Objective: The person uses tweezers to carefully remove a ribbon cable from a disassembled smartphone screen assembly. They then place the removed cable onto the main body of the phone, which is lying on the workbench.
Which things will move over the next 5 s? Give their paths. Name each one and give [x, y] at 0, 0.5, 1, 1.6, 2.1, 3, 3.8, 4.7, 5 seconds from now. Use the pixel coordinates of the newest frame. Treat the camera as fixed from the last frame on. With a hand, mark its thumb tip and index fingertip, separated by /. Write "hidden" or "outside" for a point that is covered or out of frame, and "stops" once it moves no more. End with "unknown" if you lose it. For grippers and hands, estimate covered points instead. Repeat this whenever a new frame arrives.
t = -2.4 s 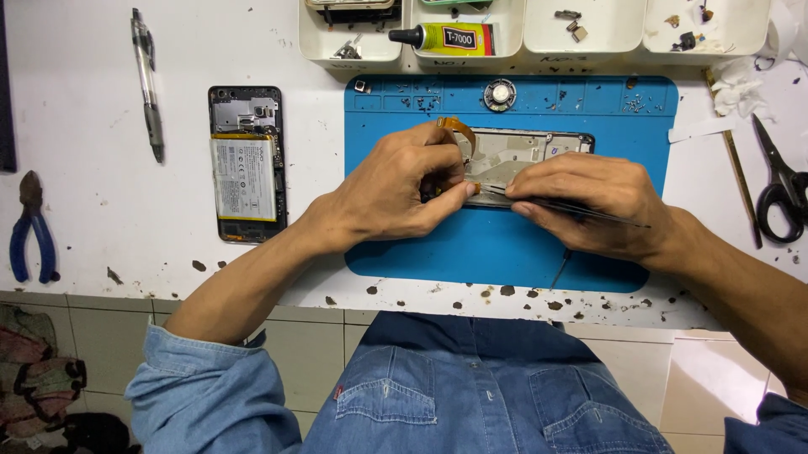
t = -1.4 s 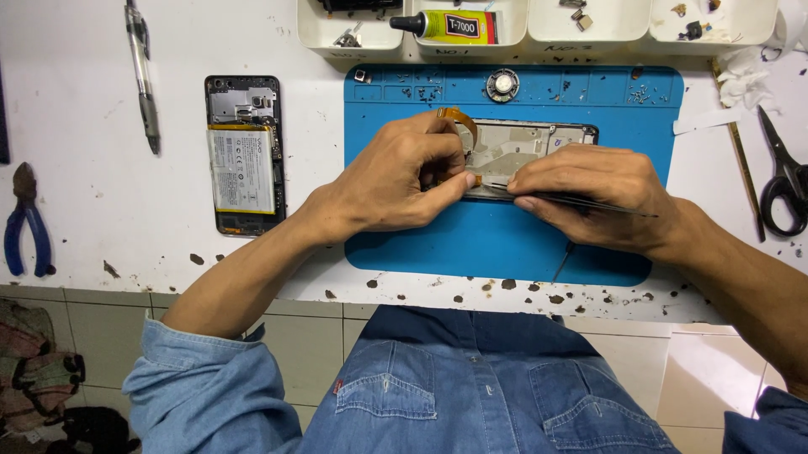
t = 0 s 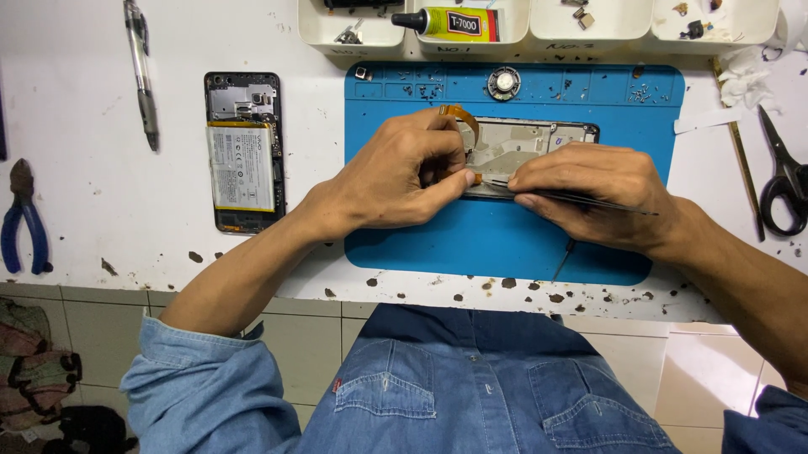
black tweezers: [571, 198] [571, 198] [570, 197] [570, 199] [570, 199] [556, 208] [565, 195] stops
left hand: [469, 175]/[447, 183] [471, 177]/[448, 182] [468, 176]/[448, 182] [470, 175]/[447, 183] [470, 177]/[444, 183] [476, 177]/[464, 177] [474, 172]/[465, 181] [470, 171]/[454, 185] [470, 170]/[455, 184]
right hand: [517, 205]/[512, 189] [516, 203]/[512, 188] [516, 204]/[512, 189] [516, 204]/[511, 189] [516, 205]/[510, 190] [506, 201]/[505, 193] [510, 189]/[505, 191] stops

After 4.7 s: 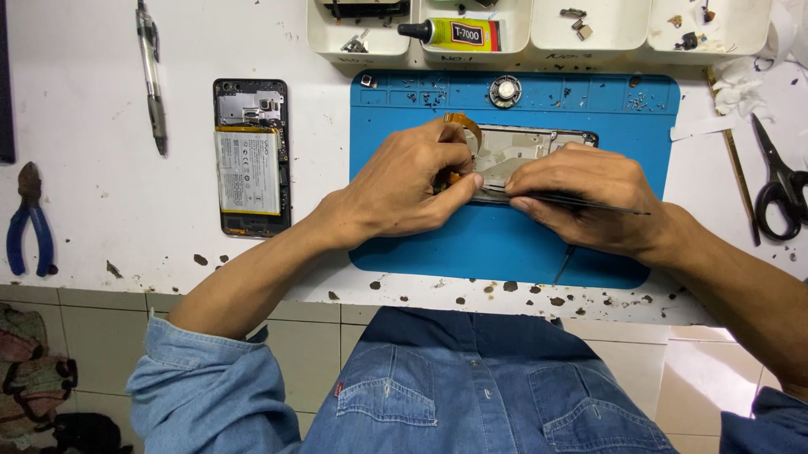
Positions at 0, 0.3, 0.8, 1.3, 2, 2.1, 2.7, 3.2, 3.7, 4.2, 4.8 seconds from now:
left hand: [473, 176]/[458, 189] [474, 175]/[459, 188] [474, 174]/[455, 188] [473, 173]/[453, 192] [476, 185]/[458, 180] [476, 185]/[455, 178] [465, 180]/[444, 190] [470, 178]/[443, 181] [471, 173]/[446, 184] [472, 177]/[442, 188] [470, 180]/[441, 189]
right hand: [513, 196]/[505, 197] [513, 196]/[505, 197] [512, 198]/[506, 200] [512, 198]/[504, 199] [510, 207]/[508, 193] [510, 207]/[508, 193] [500, 194]/[493, 193] [509, 204]/[506, 185] stops

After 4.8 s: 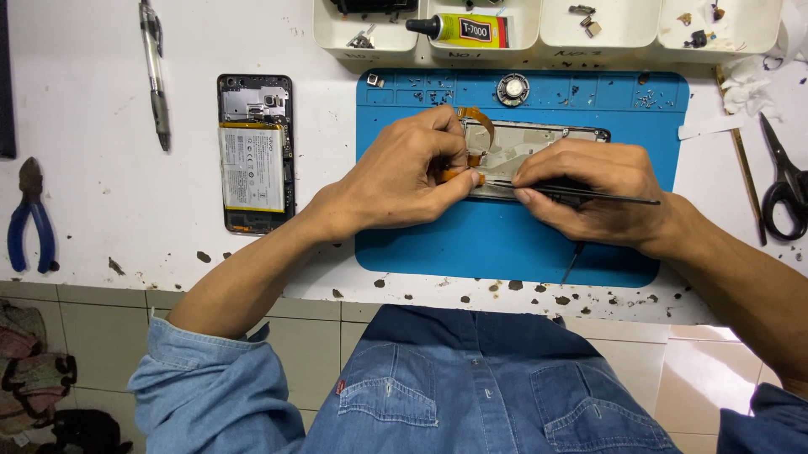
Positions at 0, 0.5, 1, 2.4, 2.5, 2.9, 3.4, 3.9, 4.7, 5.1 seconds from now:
black tweezers: [573, 192] [573, 192] [571, 193] [585, 199] [583, 196] [540, 209] [553, 211] [601, 186] [665, 132] [632, 143]
long orange ribbon cable: [452, 173] [449, 173] [446, 172] [441, 178] [446, 174] [480, 184] [493, 172] [504, 169] [520, 166] [488, 188]
left hand: [477, 178]/[448, 187] [471, 176]/[441, 187] [466, 175]/[442, 183] [472, 191]/[467, 188] [474, 190]/[471, 188] [479, 183]/[479, 183] [485, 178]/[488, 169] [495, 182]/[493, 171] [474, 183]/[502, 177] [444, 207]/[525, 204]
right hand: [516, 192]/[519, 186] [515, 192]/[519, 186] [514, 195]/[517, 186] [552, 208]/[529, 185] [545, 201]/[527, 180] [507, 214]/[501, 198] [488, 226]/[521, 218] [531, 180]/[561, 197] [573, 146]/[624, 115] [548, 165]/[593, 138]

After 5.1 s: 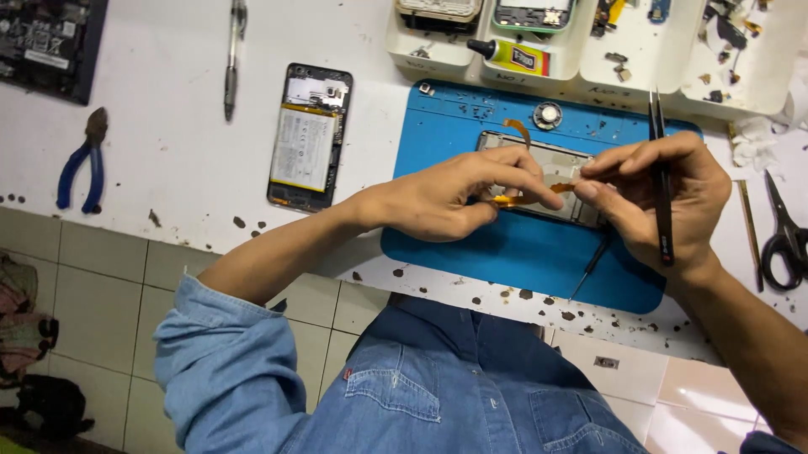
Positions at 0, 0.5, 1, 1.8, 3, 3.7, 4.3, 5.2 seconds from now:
black tweezers: [660, 177] [656, 178] [658, 176] [702, 171] [640, 182] [638, 184] [637, 187] [631, 191]
long orange ribbon cable: [524, 198] [318, 122] [296, 134] [307, 142] stops
left hand: [483, 207]/[559, 211] [319, 159]/[335, 122] [296, 166]/[310, 142] [307, 168]/[306, 146] [511, 205]/[513, 137] stops
right hand: [580, 187]/[626, 168] [594, 179]/[617, 165] [597, 175]/[619, 161] [757, 165]/[670, 117] [583, 178]/[594, 168] [581, 176]/[595, 171] [580, 179]/[594, 174] [579, 182]/[595, 178]

